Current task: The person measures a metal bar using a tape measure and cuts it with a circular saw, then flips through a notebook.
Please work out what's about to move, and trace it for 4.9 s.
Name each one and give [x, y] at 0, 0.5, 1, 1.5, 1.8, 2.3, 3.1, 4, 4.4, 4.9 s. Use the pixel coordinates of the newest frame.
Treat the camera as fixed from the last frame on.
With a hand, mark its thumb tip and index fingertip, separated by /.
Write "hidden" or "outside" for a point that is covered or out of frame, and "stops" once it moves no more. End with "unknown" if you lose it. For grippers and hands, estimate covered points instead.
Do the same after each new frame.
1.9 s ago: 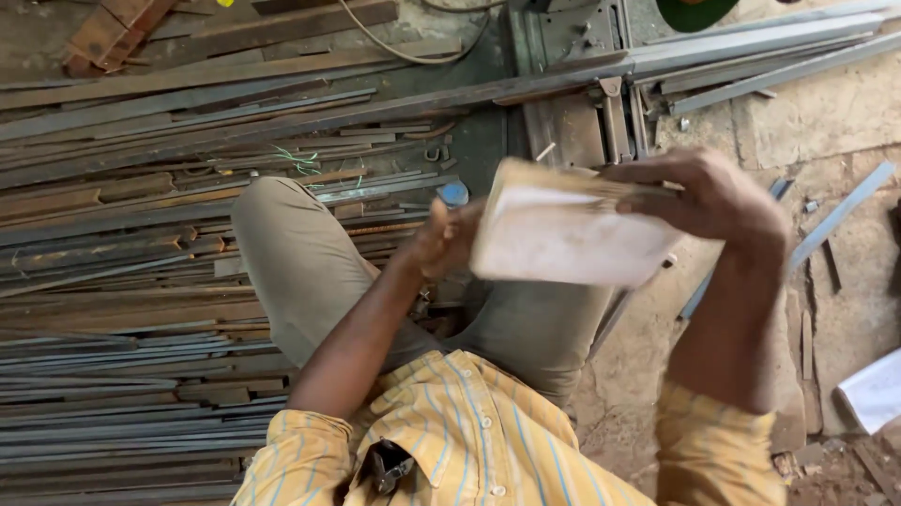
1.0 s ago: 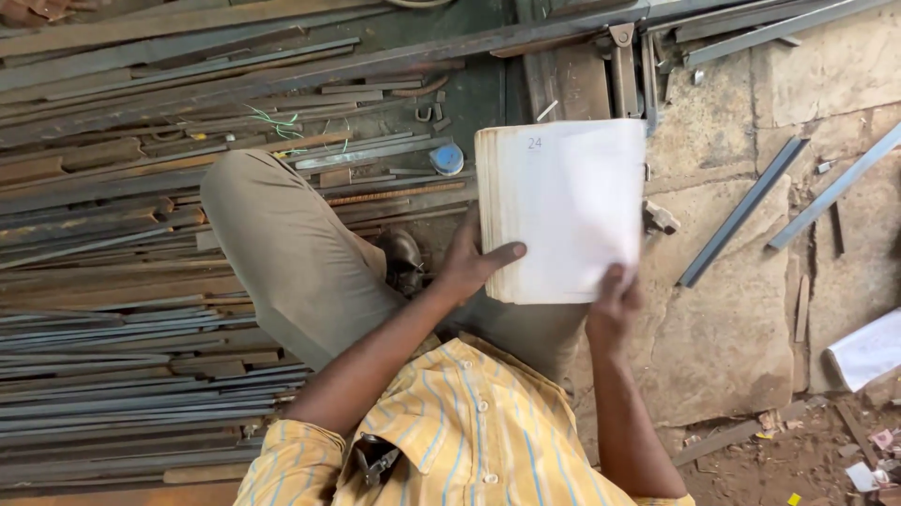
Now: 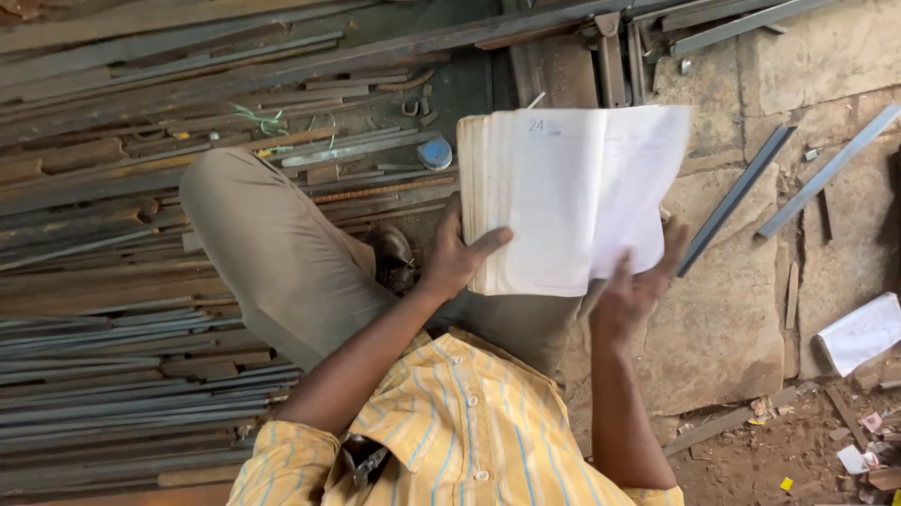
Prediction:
worn handwritten notebook: [567, 200] [578, 195] [628, 193] [604, 181] [584, 196] [526, 177] [524, 191] [534, 184] stops
left hand: [508, 238]/[488, 197] [508, 229]/[492, 194] [569, 317]/[579, 237] [579, 270]/[557, 185] [520, 262]/[511, 182] [436, 201]/[472, 193] [454, 217]/[455, 194] [467, 233]/[468, 201] [464, 230]/[469, 200] [460, 218]/[433, 171]
right hand: [607, 259]/[684, 230] [635, 252]/[659, 228] [712, 289]/[639, 211] [637, 241]/[606, 212] [591, 295]/[566, 241] [483, 261]/[514, 205] [585, 249]/[599, 221] [633, 249]/[634, 237] [634, 243]/[637, 234] [519, 290]/[513, 278]

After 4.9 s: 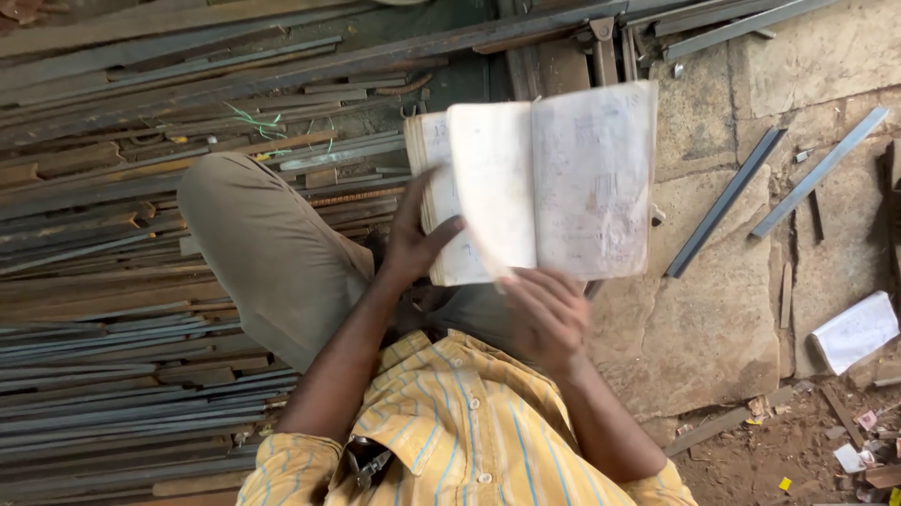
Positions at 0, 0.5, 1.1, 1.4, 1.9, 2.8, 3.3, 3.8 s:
worn handwritten notebook: [532, 187] [520, 205] [522, 203] [523, 203] [526, 204] [525, 202] [527, 202] [533, 202]
left hand: [458, 219]/[431, 172] [449, 214]/[446, 210] [446, 216]/[443, 215] [447, 217]/[443, 217] [449, 218]/[445, 218] [424, 209]/[432, 226] [436, 214]/[439, 229] [418, 211]/[430, 234]
right hand: [516, 290]/[511, 278] [531, 281]/[557, 243] [547, 285]/[570, 244] [545, 285]/[571, 244] [538, 292]/[575, 247] [551, 293]/[579, 252] stops

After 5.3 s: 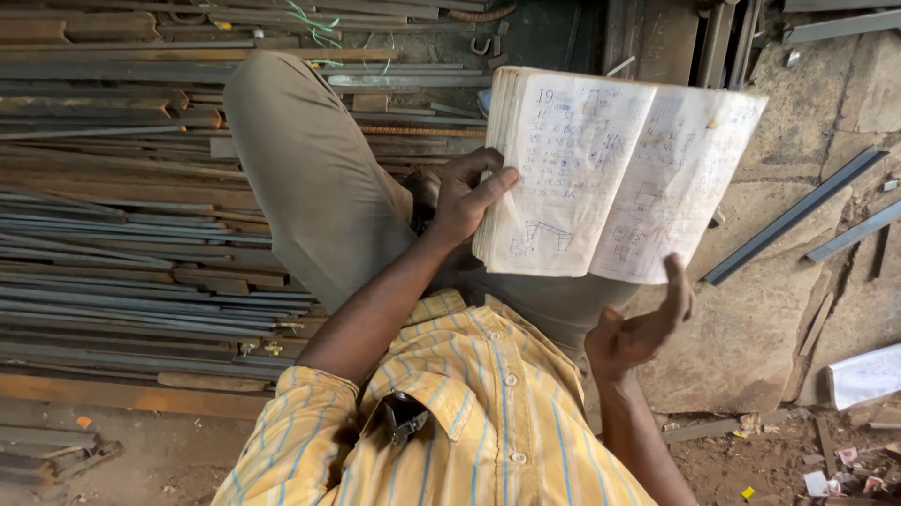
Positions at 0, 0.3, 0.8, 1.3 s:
worn handwritten notebook: [617, 177] [626, 179] [825, 217] [727, 257]
left hand: [510, 178]/[507, 188] [547, 187]/[543, 199] [753, 212]/[740, 198] [558, 45]/[556, 25]
right hand: [613, 299]/[674, 266] [641, 271]/[683, 220] [747, 298]/[779, 255] [711, 284]/[724, 269]

